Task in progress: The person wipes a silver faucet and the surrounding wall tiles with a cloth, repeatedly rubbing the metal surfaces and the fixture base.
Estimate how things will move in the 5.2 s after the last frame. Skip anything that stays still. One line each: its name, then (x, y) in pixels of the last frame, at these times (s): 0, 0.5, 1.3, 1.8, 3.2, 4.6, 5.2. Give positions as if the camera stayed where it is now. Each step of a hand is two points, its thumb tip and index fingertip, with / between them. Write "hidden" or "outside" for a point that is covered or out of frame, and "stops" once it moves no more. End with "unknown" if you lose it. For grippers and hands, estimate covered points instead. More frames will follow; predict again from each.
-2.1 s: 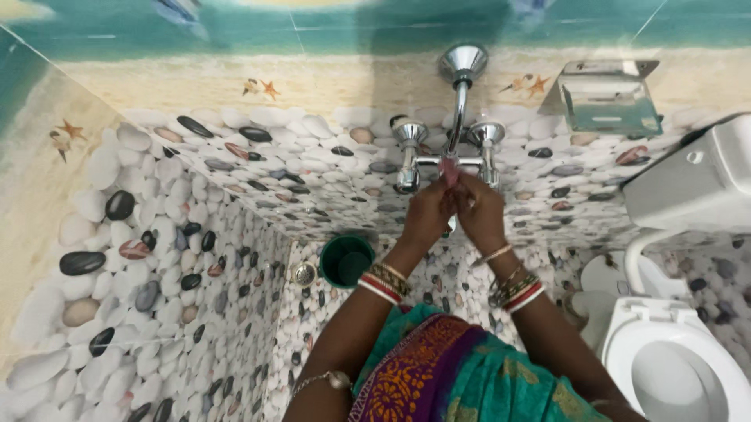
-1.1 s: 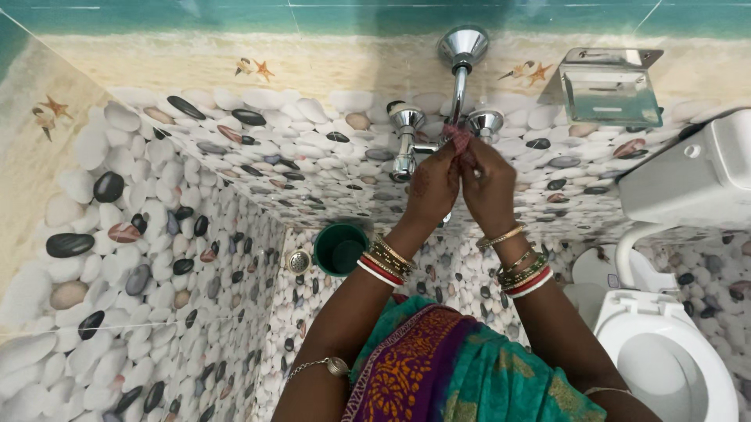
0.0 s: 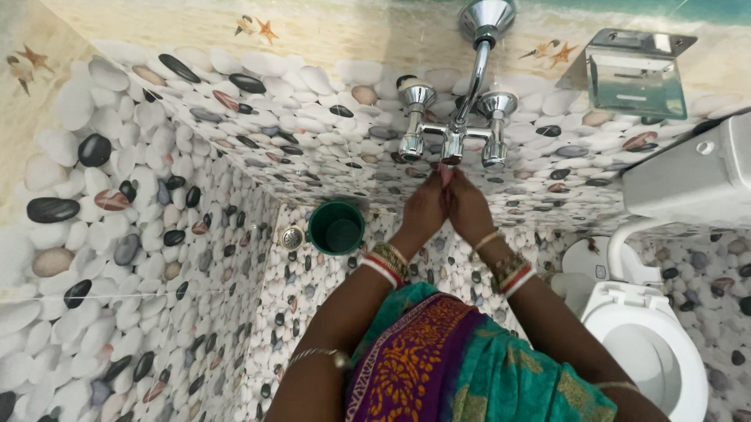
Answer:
pink checked cloth: (446, 175) (447, 168) (447, 176) (448, 169) (451, 176) (453, 211) (412, 127)
left hand: (448, 188)/(447, 171) (449, 184)/(447, 166) (445, 184)/(449, 179) (453, 177)/(453, 168) (456, 186)/(454, 159) (457, 195)/(454, 188) (411, 144)/(418, 124)
right hand: (445, 186)/(445, 171) (446, 182)/(444, 168) (446, 191)/(448, 173) (449, 181)/(447, 164) (453, 181)/(448, 170) (463, 197)/(458, 194) (409, 159)/(417, 126)

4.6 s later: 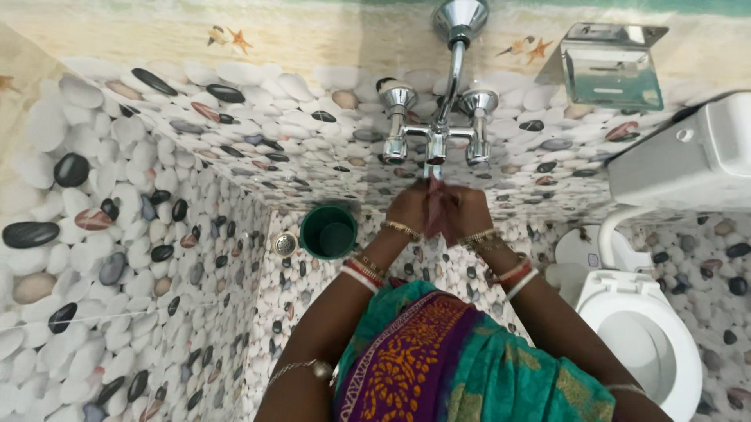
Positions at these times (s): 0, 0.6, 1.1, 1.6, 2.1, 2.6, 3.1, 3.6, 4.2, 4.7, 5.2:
pink checked cloth: (435, 209) (389, 128) (392, 141) (412, 112) (394, 102) (399, 104) (399, 111) (416, 122) (406, 125) (398, 122) (385, 135)
left hand: (438, 192)/(435, 185) (389, 145)/(395, 125) (395, 152)/(399, 147) (383, 114)/(390, 107) (394, 108)/(403, 109) (389, 97)/(407, 90) (389, 114)/(403, 113) (387, 129)/(404, 126) (384, 137)/(397, 131) (380, 133)/(394, 134) (365, 145)/(374, 142)
right hand: (444, 194)/(439, 191) (388, 160)/(393, 127) (402, 165)/(394, 137) (385, 141)/(387, 107) (385, 145)/(400, 103) (390, 131)/(414, 95) (387, 142)/(393, 112) (388, 155)/(388, 122) (391, 162)/(392, 131) (388, 158)/(387, 129) (389, 154)/(388, 139)

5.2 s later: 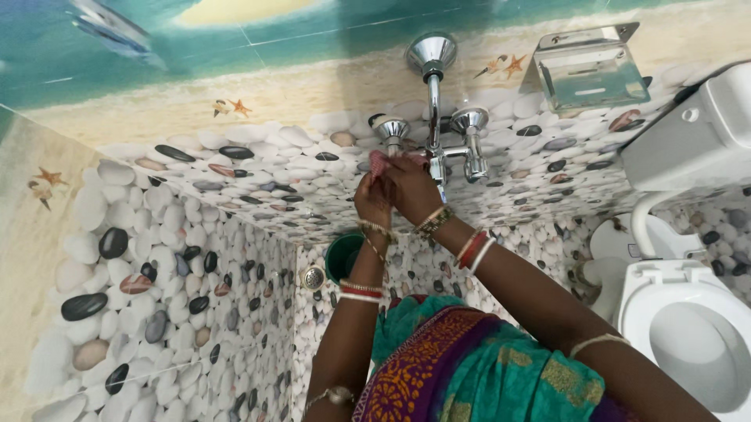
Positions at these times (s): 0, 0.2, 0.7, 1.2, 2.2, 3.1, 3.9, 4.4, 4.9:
pink checked cloth: (383, 162) (431, 186) (477, 173) (481, 139) (472, 116) (463, 118) (468, 157) (469, 147) (465, 151)
left hand: (367, 172)/(374, 169) (417, 191)/(428, 183) (491, 173)/(493, 161) (462, 158)/(472, 149) (441, 162)/(456, 153) (442, 173)/(452, 162) (455, 157)/(470, 147) (474, 176)/(471, 151) (490, 177)/(468, 163)
right hand: (385, 181)/(383, 168) (438, 196)/(439, 181) (488, 172)/(490, 158) (475, 170)/(468, 155) (451, 153)/(448, 139) (444, 154)/(441, 143) (473, 155)/(462, 150) (462, 156)/(472, 152) (472, 149)/(460, 146)

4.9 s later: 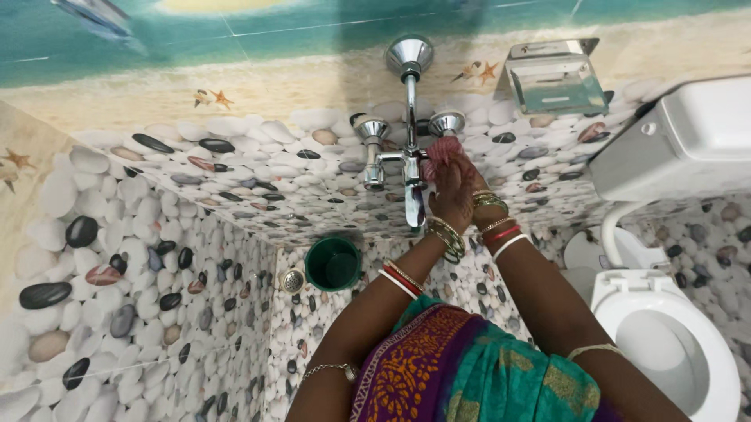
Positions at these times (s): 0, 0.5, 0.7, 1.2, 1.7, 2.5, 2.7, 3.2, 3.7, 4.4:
pink checked cloth: (446, 155) (444, 152) (448, 156) (451, 138) (435, 141) (435, 137) (436, 140) (450, 164) (449, 161) (450, 167)
left hand: (469, 180)/(449, 166) (449, 181)/(439, 158) (473, 179)/(455, 162) (435, 174)/(437, 159) (427, 175)/(435, 165) (431, 192)/(440, 188) (434, 187)/(443, 182) (444, 185)/(450, 175) (443, 179)/(453, 166) (450, 165)/(453, 153)
right hand: (453, 153)/(442, 149) (440, 168)/(446, 164) (452, 166)/(441, 161) (437, 168)/(459, 138) (428, 163)/(434, 132) (438, 171)/(436, 138) (434, 171)/(433, 143) (452, 170)/(449, 165) (454, 158)/(448, 169) (447, 162)/(454, 163)

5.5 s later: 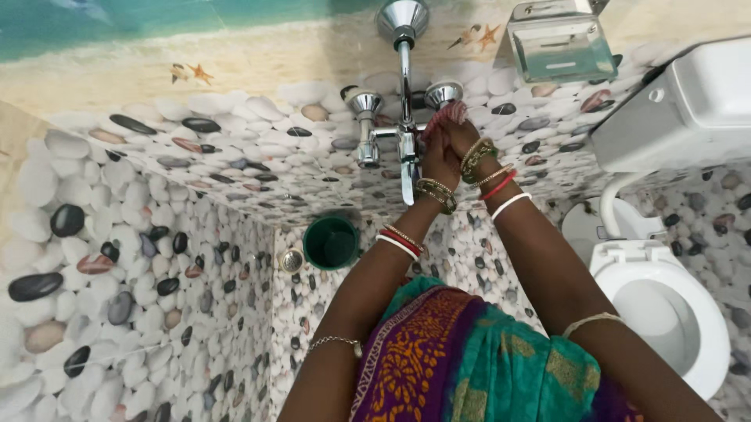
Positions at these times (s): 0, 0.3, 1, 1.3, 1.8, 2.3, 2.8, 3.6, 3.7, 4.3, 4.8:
pink checked cloth: (446, 116) (453, 128) (448, 117) (449, 133) (446, 127) (440, 128) (442, 127) (441, 123) (442, 123) (448, 127) (450, 126)
left hand: (431, 128)/(444, 120) (438, 157)/(453, 146) (438, 150)/(451, 134) (449, 169)/(446, 145) (436, 158)/(442, 142) (434, 153)/(439, 138) (447, 161)/(448, 141) (445, 149)/(442, 126) (450, 160)/(444, 134) (450, 158)/(452, 142) (449, 164)/(450, 148)
right hand: (442, 119)/(432, 129) (451, 131)/(448, 137) (442, 117)/(439, 122) (450, 135)/(446, 147) (449, 131)/(448, 149) (443, 127)/(441, 148) (446, 130)/(440, 143) (439, 121)/(442, 134) (446, 127)/(443, 141) (449, 128)/(445, 140) (451, 125)/(449, 136)

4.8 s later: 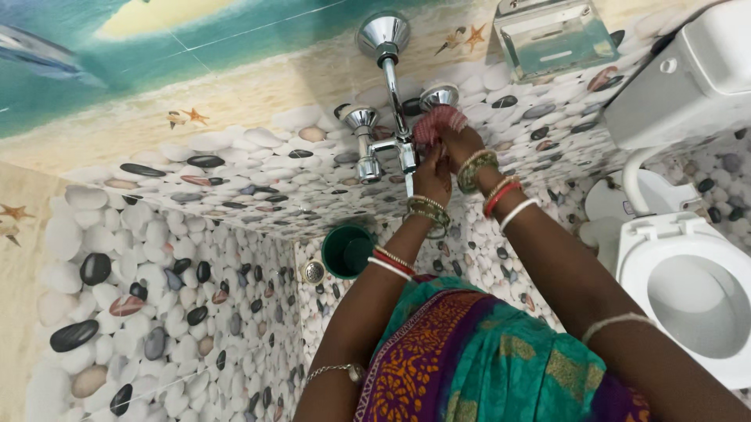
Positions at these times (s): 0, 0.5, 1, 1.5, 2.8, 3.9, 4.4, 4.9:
pink checked cloth: (438, 123) (434, 119) (434, 124) (443, 134) (392, 88) (396, 64) (395, 79) (396, 98)
left hand: (442, 162)/(441, 145) (435, 157)/(433, 140) (436, 162)/(434, 137) (439, 170)/(443, 160) (391, 107)/(388, 92) (403, 99)/(379, 69) (390, 105)/(374, 76) (400, 113)/(383, 87)
right hand: (438, 123)/(437, 134) (435, 119)/(438, 135) (439, 124)/(441, 148) (439, 171)/(445, 143) (401, 104)/(401, 115) (416, 101)/(395, 96) (412, 106)/(399, 96) (420, 101)/(395, 93)

